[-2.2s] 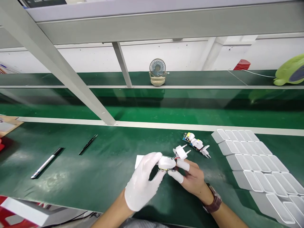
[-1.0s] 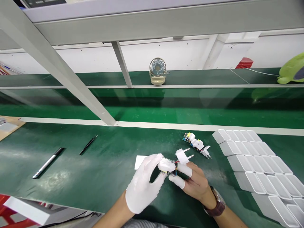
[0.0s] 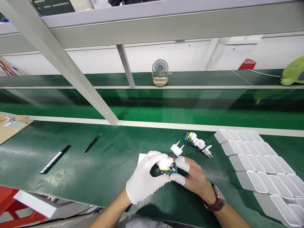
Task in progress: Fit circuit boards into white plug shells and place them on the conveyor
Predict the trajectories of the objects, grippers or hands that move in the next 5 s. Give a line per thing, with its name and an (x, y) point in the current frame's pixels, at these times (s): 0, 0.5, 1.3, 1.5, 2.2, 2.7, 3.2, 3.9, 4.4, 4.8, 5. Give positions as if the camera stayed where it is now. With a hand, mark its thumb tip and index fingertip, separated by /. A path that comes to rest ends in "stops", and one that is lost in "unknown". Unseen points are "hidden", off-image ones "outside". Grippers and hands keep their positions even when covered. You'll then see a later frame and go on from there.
circuit board with white plug: (168, 165) (163, 169) (162, 167) (163, 166) (164, 166) (166, 158) (172, 152) (170, 152) (171, 152) (160, 150) (153, 150)
black tweezers: (93, 142) (93, 142) (93, 142) (93, 142) (93, 142) (93, 142) (94, 142) (151, 162) (141, 158) (167, 149) (167, 150)
left hand: (168, 175)/(168, 159) (162, 176)/(162, 156) (154, 171)/(155, 163) (156, 171)/(156, 160) (164, 174)/(159, 145) (157, 166)/(156, 148) (95, 146)/(89, 144) (158, 161)/(160, 162) (144, 159)/(149, 144) (157, 144)/(163, 137) (155, 142)/(162, 140)
right hand: (175, 175)/(174, 165) (176, 174)/(178, 151) (178, 179)/(174, 182) (178, 178)/(175, 179) (171, 175)/(168, 158) (171, 165)/(170, 148) (175, 152)/(177, 142) (165, 164)/(155, 156) (170, 154)/(171, 149) (162, 155)/(161, 140) (170, 151)/(165, 140)

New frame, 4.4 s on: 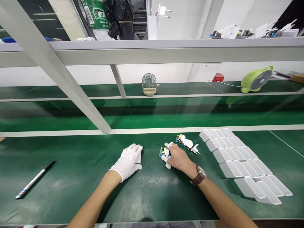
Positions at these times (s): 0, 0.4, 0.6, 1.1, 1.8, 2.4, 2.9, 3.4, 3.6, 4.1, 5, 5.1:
circuit board with white plug: (165, 154) (156, 151) (149, 152) (151, 155) (152, 157) (153, 160) (152, 160) (151, 161) (152, 161) (152, 162) (151, 164) (152, 165)
black tweezers: (138, 164) (160, 150) (160, 151) (157, 152) (162, 155) (161, 156) (159, 156) (157, 156) (159, 156) (160, 156) hidden hidden
left hand: (140, 165)/(145, 149) (152, 146)/(157, 141) (150, 145)/(156, 143) (158, 157)/(154, 146) (161, 158)/(159, 152) (160, 160)/(161, 157) (159, 160)/(161, 156) (157, 161)/(158, 154) (158, 161)/(159, 154) (159, 161)/(161, 156) (158, 161)/(162, 159) (158, 160)/(163, 162)
right hand: (165, 157)/(165, 152) (157, 156)/(156, 143) (164, 152)/(159, 142) (164, 157)/(154, 150) (165, 162)/(158, 163) (166, 161)/(157, 160) (165, 164)/(156, 156) (163, 164)/(154, 157) (165, 164)/(155, 159) (164, 165)/(155, 159) (163, 165)/(154, 157) (163, 164)/(154, 156)

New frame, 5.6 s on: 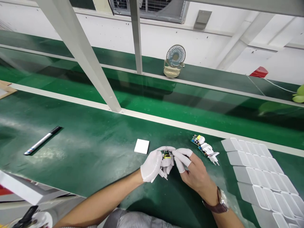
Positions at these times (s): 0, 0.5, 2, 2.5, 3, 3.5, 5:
circuit board with white plug: (167, 158) (164, 158) (164, 156) (163, 156) (170, 163) (161, 151) (171, 156)
left hand: (172, 155)/(174, 150) (171, 159)/(172, 150) (174, 156)/(172, 141) (171, 163)/(165, 133) (165, 161)/(170, 164) (77, 138)/(76, 138) (86, 133)/(87, 129)
right hand: (179, 161)/(173, 153) (179, 165)/(176, 170) (195, 160)/(184, 150) (203, 167)/(194, 157) (185, 170)/(172, 163) (167, 160)/(173, 162) (179, 166)/(181, 159)

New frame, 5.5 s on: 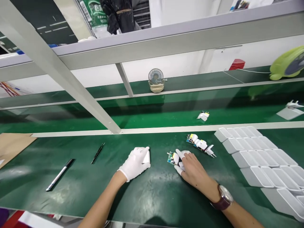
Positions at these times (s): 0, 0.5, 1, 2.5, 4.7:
circuit board with white plug: (203, 116) (203, 116) (203, 116) (203, 116) (152, 119)
left hand: (147, 165)/(150, 148) (166, 161)/(165, 152) (164, 154)/(168, 153) (162, 153)/(167, 151) (156, 123)/(153, 118)

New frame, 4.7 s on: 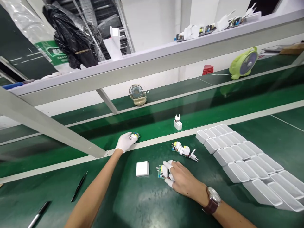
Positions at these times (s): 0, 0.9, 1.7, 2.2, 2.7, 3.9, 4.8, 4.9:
circuit board with white plug: (163, 172) (162, 168) (161, 174) (159, 179) (159, 179) (164, 179) (164, 185) (164, 186)
circuit board with white plug: (134, 137) (159, 149) (159, 148) (162, 147) (157, 147) (157, 150) stops
left hand: (141, 140)/(138, 134) (152, 155)/(154, 149) (157, 132)/(151, 126) (167, 156)/(166, 141) (175, 151)/(174, 145) (155, 173)/(158, 169) (155, 176)/(159, 177) (155, 177)/(158, 177)
right hand: (169, 177)/(165, 168) (168, 174)/(162, 162) (166, 180)/(160, 167) (166, 185)/(163, 179) (166, 184)/(160, 174) (171, 185)/(168, 174) (181, 193)/(169, 187) (181, 192)/(171, 186)

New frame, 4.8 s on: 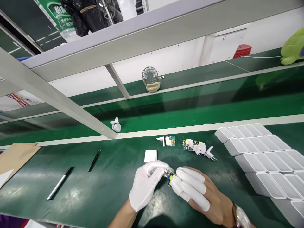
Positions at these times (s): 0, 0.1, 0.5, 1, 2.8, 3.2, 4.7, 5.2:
circuit board with white plug: (173, 181) (173, 181) (174, 178) (174, 177) (173, 166) (174, 171) outside hidden
left hand: (163, 168)/(167, 170) (164, 169)/(167, 169) (167, 175)/(167, 173) (166, 173)/(167, 172) unknown
right hand: (192, 193)/(181, 186) (191, 191)/(182, 184) (189, 188)/(182, 181) (190, 189)/(183, 181) (183, 169)/(181, 166) (186, 179)/(185, 175) outside (221, 108)/(210, 92)

